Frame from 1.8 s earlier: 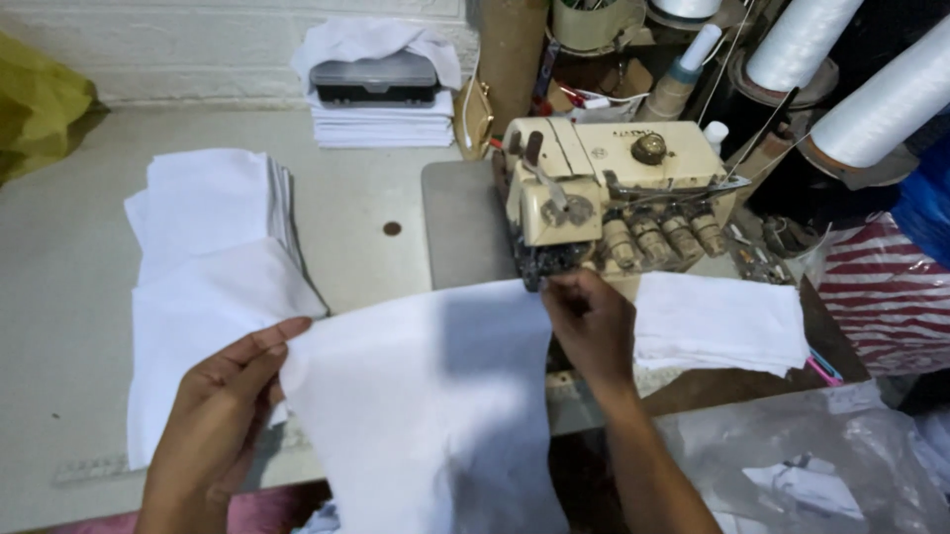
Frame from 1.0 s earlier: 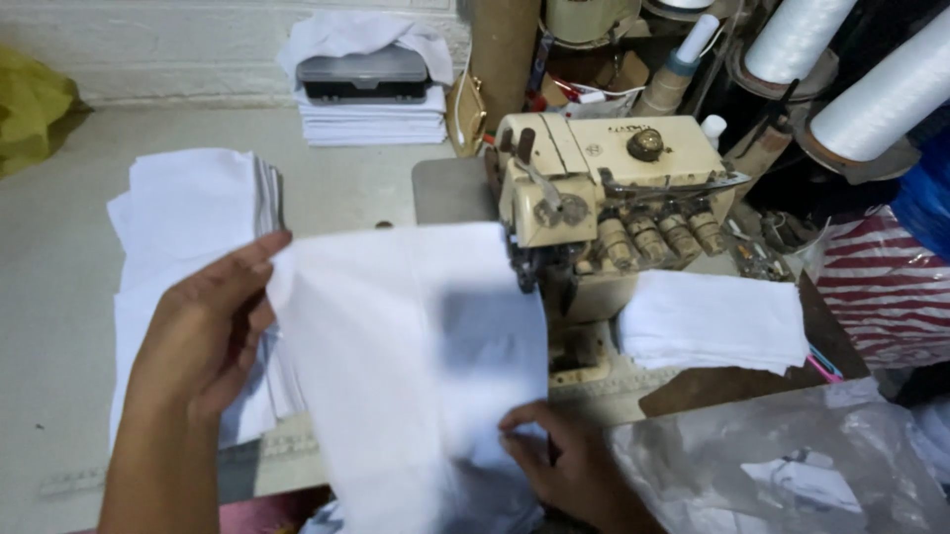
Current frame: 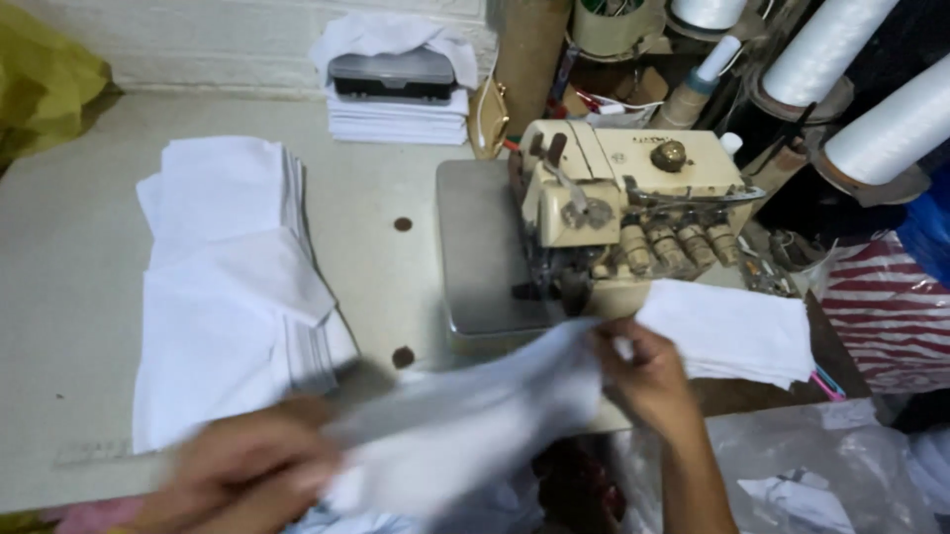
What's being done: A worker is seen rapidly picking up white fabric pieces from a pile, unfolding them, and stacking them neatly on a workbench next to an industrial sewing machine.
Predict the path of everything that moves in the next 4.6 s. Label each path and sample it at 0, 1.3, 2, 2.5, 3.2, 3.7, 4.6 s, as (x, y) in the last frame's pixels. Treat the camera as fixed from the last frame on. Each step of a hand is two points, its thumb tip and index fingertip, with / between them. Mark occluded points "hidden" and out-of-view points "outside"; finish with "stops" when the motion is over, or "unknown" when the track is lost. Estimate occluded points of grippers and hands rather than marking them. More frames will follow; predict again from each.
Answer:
white fabric piece: (468, 423) (456, 429) (435, 395) (439, 361) (400, 281) (570, 426) (502, 402)
left hand: (324, 473)/(348, 454) (304, 393)/(311, 385) (308, 339)/(332, 311) (318, 278)/(332, 247) (259, 281)/(258, 238) (453, 488)/(467, 442) (461, 425)/(442, 380)
right hand: (593, 340)/(589, 337) (590, 329)/(588, 320) (556, 361)/(579, 338) (519, 447)/(513, 444) (499, 275)/(480, 243) (622, 308)/(633, 318) (490, 446)/(531, 381)

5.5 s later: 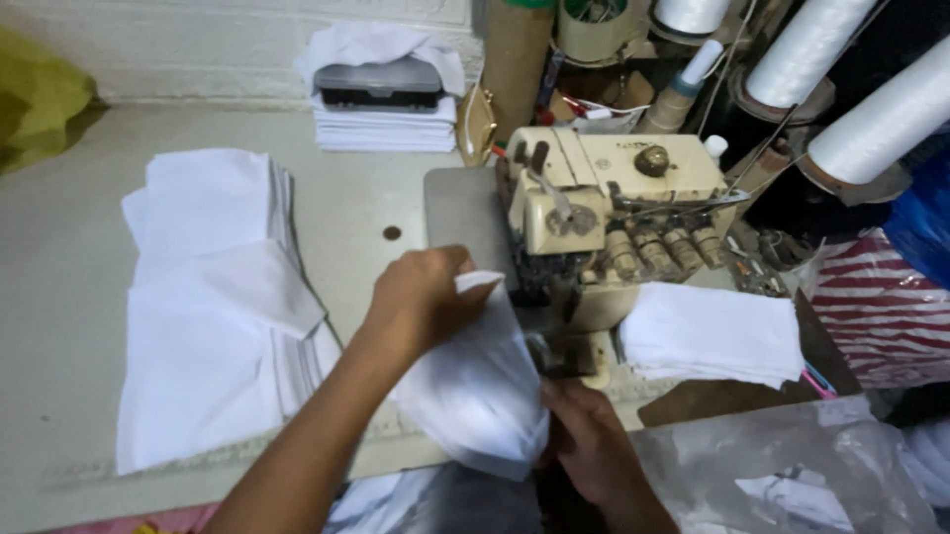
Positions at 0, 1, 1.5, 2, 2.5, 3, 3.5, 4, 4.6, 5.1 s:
white fabric piece: (472, 378) (462, 332) (471, 369) (464, 393) (462, 356) (461, 333) (458, 338) (471, 333) (434, 338) (510, 419)
left hand: (491, 282)/(465, 279) (418, 399)/(417, 399) (409, 369)/(391, 332) (382, 387)/(389, 350) (402, 377)/(412, 342) (380, 393)/(391, 357) (358, 397)/(345, 371) (381, 418)/(380, 367) (453, 451)/(432, 417) (462, 509)/(473, 452)
right hand: (544, 394)/(547, 415) (436, 431)/(451, 381) (541, 484)/(533, 423) (572, 481)/(597, 494) (511, 449)/(572, 438) (497, 401)/(521, 396) (502, 403)/(517, 400) (505, 405)/(536, 394) (455, 356)/(422, 311) (566, 406)/(546, 361)

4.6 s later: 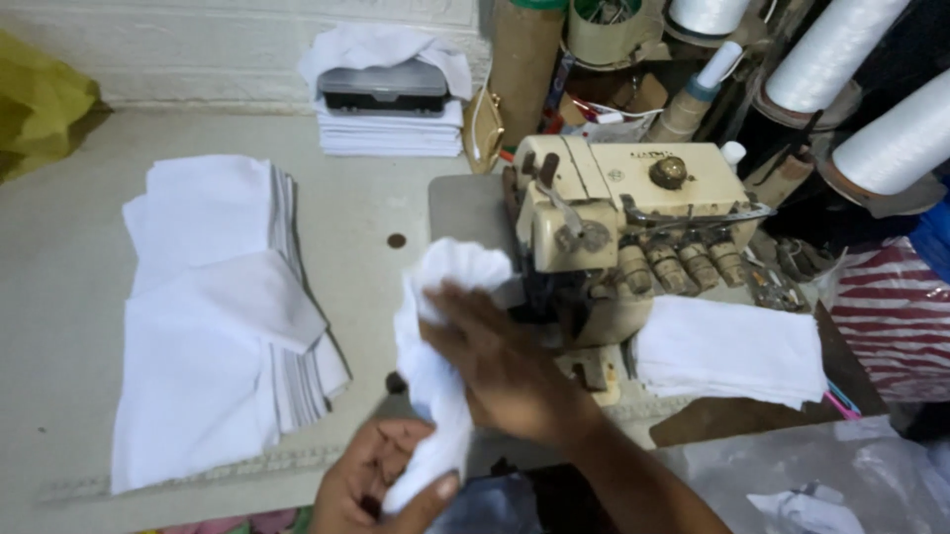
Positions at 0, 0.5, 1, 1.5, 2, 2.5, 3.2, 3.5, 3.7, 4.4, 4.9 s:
white fabric piece: (438, 356) (516, 443) outside hidden hidden hidden hidden hidden hidden hidden hidden
white fabric piece: (205, 326) (205, 326) (180, 312) (186, 327) (160, 334) (160, 334) (160, 334) (160, 334) (160, 334) (165, 328) (104, 341)
left hand: (456, 477)/(435, 439) outside/(476, 481) (297, 334)/(287, 321) (154, 239)/(64, 190) (213, 473)/(230, 451) (45, 450)/outside (225, 462)/(224, 449) (205, 484)/(237, 458) (219, 477)/(233, 447) (160, 448)/(180, 427) (106, 428)/(81, 386)
right hand: (459, 377)/(425, 331) (574, 429)/(554, 381) (425, 531)/(452, 500) (327, 533)/(345, 510) (309, 435)/(325, 413) (286, 428)/(302, 414) (295, 430)/(306, 413) (295, 429)/(305, 409) (296, 424)/(308, 407) (282, 425)/(294, 396) (194, 408)/(124, 365)

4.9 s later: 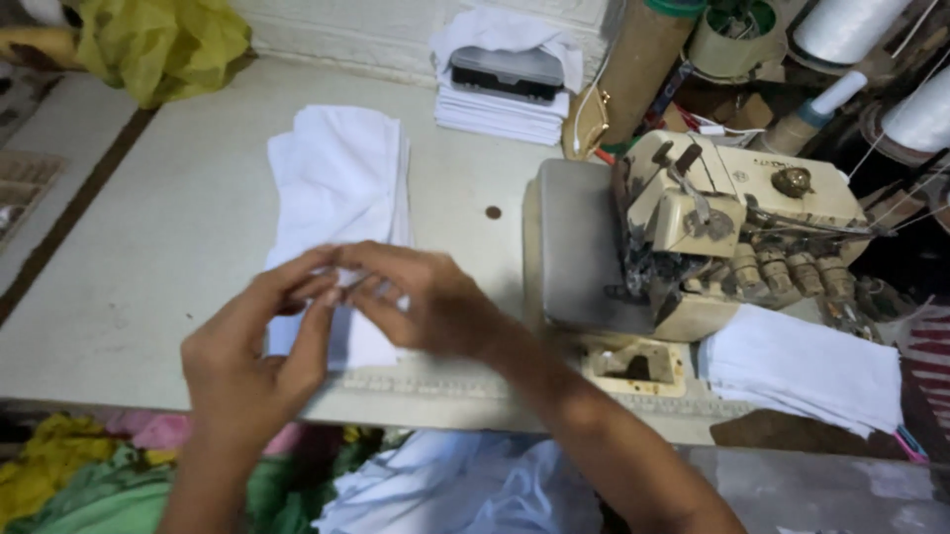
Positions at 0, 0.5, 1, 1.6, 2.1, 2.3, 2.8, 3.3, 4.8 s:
white fabric piece: (338, 223) (369, 238) (380, 234) (391, 234) (572, 372) (584, 391) (600, 368) (551, 385) (614, 437)
left hand: (317, 297)/(310, 257) (303, 342)/(290, 321) (329, 274)/(349, 252) (375, 337)/(370, 331) (390, 332)/(358, 284) (423, 341)/(395, 272) (422, 266)/(405, 194) (262, 199)/(141, 84) (376, 346)/(392, 301)
right hand: (365, 302)/(328, 252) (493, 249)/(468, 239) (496, 253)/(484, 237) (531, 228)/(516, 215) (751, 255)/(760, 239) (767, 271)/(781, 259) (835, 264)/(832, 247) (880, 276)/(904, 255) (862, 386)/(861, 370)

